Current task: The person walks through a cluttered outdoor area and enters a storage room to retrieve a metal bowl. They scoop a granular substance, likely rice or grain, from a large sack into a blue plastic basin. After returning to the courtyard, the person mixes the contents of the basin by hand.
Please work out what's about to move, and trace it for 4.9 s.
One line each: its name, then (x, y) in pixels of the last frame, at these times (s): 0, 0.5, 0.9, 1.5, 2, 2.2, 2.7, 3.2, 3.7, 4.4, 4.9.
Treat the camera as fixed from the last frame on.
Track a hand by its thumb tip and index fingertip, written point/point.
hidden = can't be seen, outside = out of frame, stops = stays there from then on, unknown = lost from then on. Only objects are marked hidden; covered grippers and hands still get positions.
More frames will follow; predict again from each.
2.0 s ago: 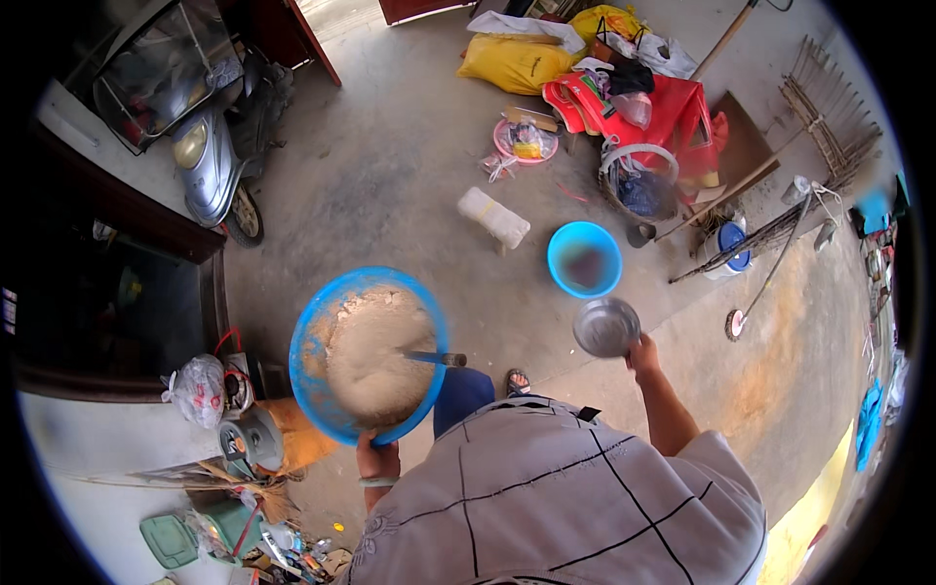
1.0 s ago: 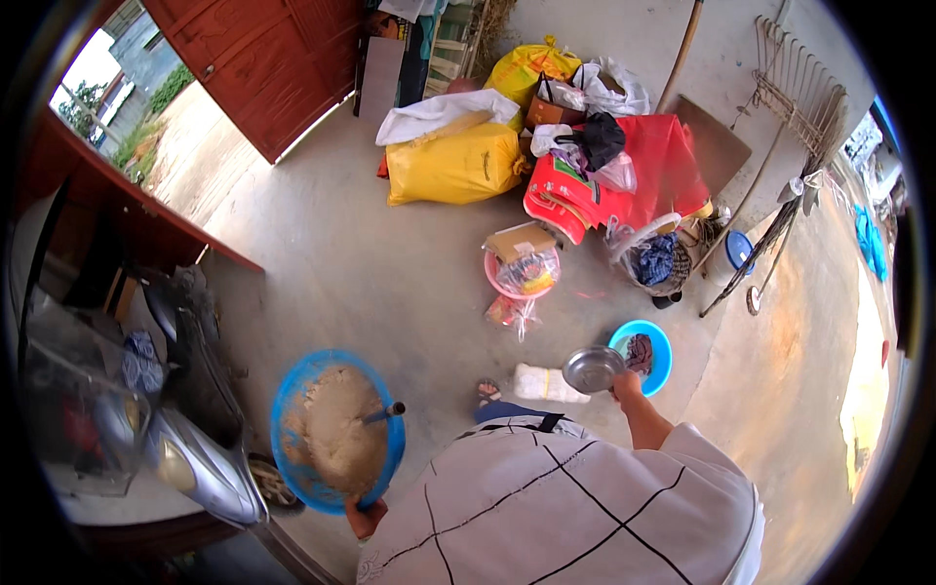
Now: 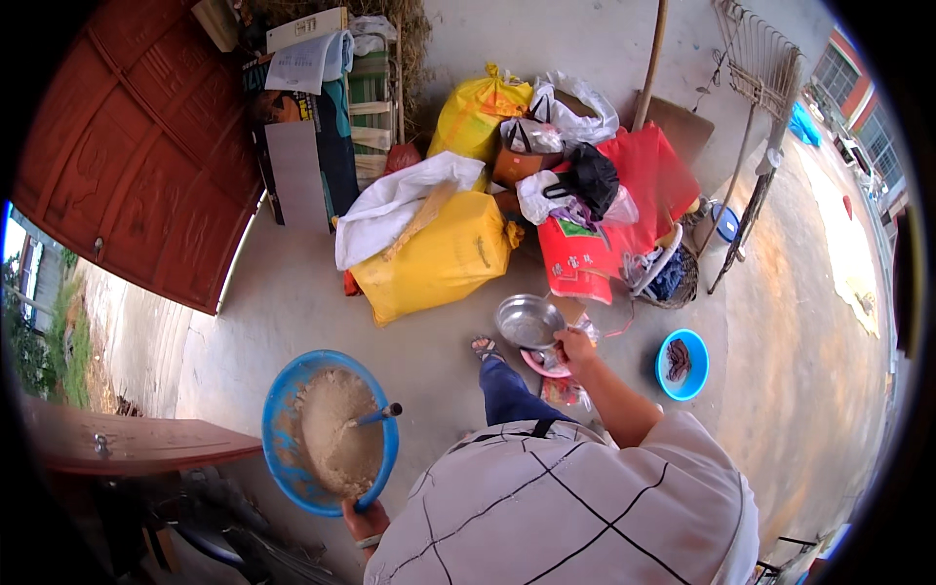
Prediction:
large blue plastic basin of ground grain: (331, 431) (326, 360) (331, 354) (321, 354) (331, 446) (337, 492) (343, 529) (372, 518) (399, 514) (448, 519) (436, 522)
small metal bowl: (529, 322) (567, 79) hidden hidden hidden hidden hidden hidden hidden hidden hidden
blue-handled metal spatula: (371, 417) (361, 345) (372, 340) (376, 314) (370, 397) (364, 441) (342, 474) (341, 463) (347, 473) (389, 485) (384, 482)
left hand: (351, 498)/(354, 487) (340, 426)/(345, 424) (348, 417)/(350, 411) (364, 410)/(363, 404) (394, 489)/(390, 478) (403, 524)/(397, 515) (411, 541)/(404, 533) (419, 493)/(421, 485) (429, 479)/(426, 472) (475, 469)/(467, 466) (473, 480)/(466, 475)
right hand: (556, 332)/(557, 335) (600, 81)/(598, 93) (530, 208)/(529, 212) (346, 264)/(333, 262) (330, 378)/(325, 383) (318, 429)/(315, 431) (299, 499)/(301, 502) (326, 472)/(333, 477) (356, 501)/(354, 499) (398, 520)/(414, 524) (411, 542)/(408, 547)

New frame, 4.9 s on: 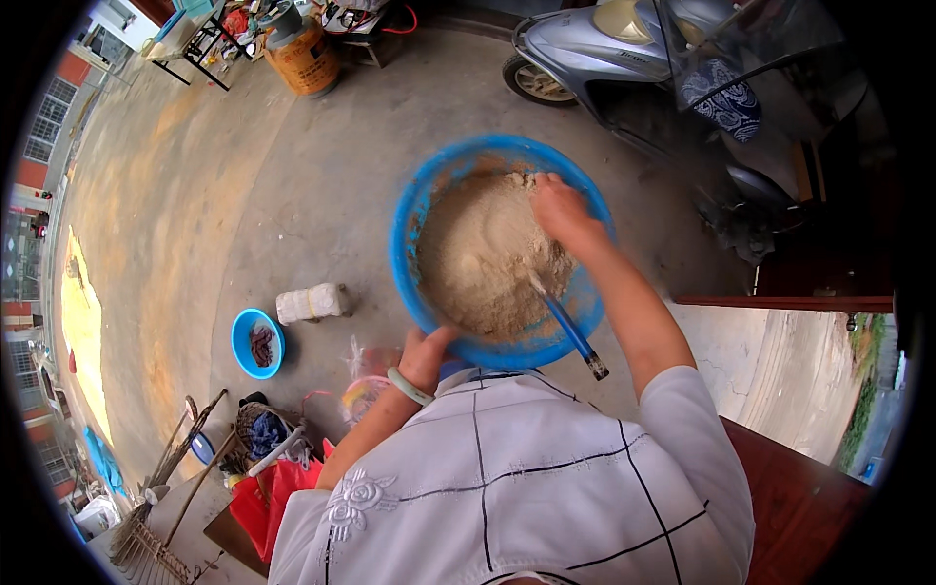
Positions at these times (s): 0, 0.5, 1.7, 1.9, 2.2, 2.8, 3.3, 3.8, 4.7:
blue-handled metal spatula: (566, 322) (566, 317) (563, 311) (567, 312) (571, 320) (563, 310) (561, 309) (562, 304) (564, 296)
right hand: (537, 194)/(541, 182) (516, 181)/(516, 173) (521, 191)/(516, 186) (482, 248)/(483, 234) (474, 258)/(470, 253) (527, 199)/(524, 194) (477, 184)/(480, 173) (462, 184)/(466, 182) (519, 235)/(521, 230)

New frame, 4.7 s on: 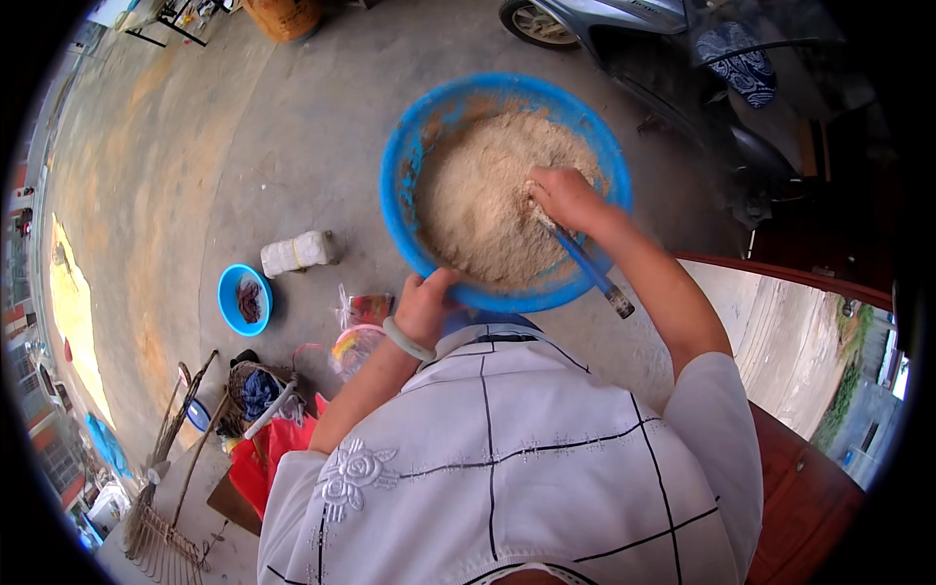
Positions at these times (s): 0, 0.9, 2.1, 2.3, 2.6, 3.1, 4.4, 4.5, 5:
blue-handled metal spatula: (582, 260) hidden (573, 263) (577, 268) (606, 293) (606, 295) (572, 267) (561, 252) (596, 292)
right hand: (533, 190)/(536, 184) (463, 273)/(460, 265) (462, 267)/(459, 263) (475, 262)/(473, 257) (484, 244)/(477, 238) (476, 251)/(472, 246) (462, 264)/(460, 260) (459, 270)/(459, 265) (501, 240)/(486, 226)

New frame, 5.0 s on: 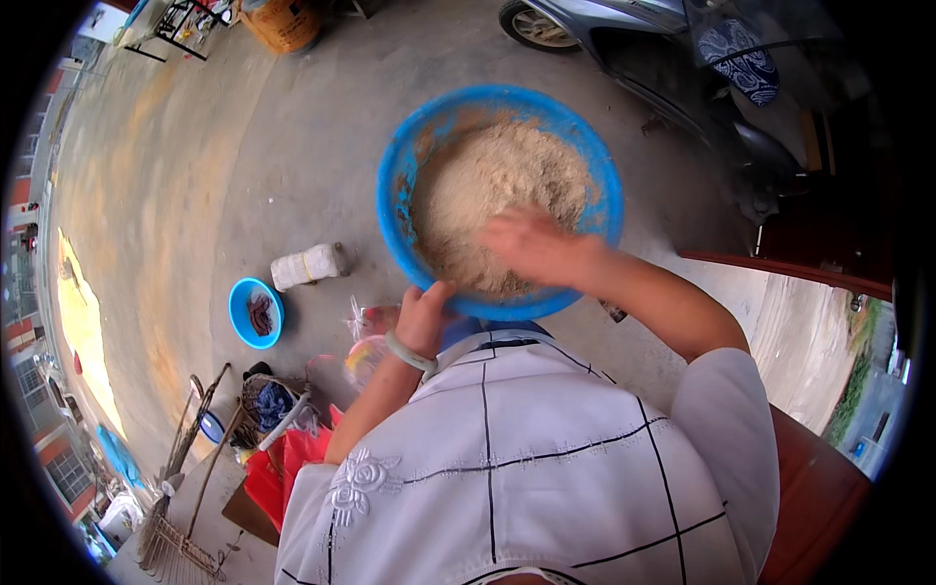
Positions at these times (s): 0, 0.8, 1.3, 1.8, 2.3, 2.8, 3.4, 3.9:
large blue plastic basin of ground grain: (500, 202) (498, 192) (469, 163) (439, 142) (390, 137) (366, 101) (320, 88) (239, 83)
blue-handled metal spatula: (600, 300) (575, 247) (559, 176) (515, 144) (472, 150) (425, 46) (404, 18) (285, 41)
left hand: (448, 285)/(456, 278) (451, 275)/(459, 271) (426, 245)/(435, 248) (400, 224)/(411, 220) (367, 213)/(376, 208) (350, 175)/(358, 170) (320, 142)/(327, 141) (236, 128)/(242, 127)
right hand: (503, 252)/(488, 238) (548, 224)/(543, 204) (552, 176)/(531, 149) (521, 157)/(495, 129) (492, 160)/(462, 145) (442, 51)/(413, 43) (394, 22)/(391, 28) (267, 50)/(274, 59)

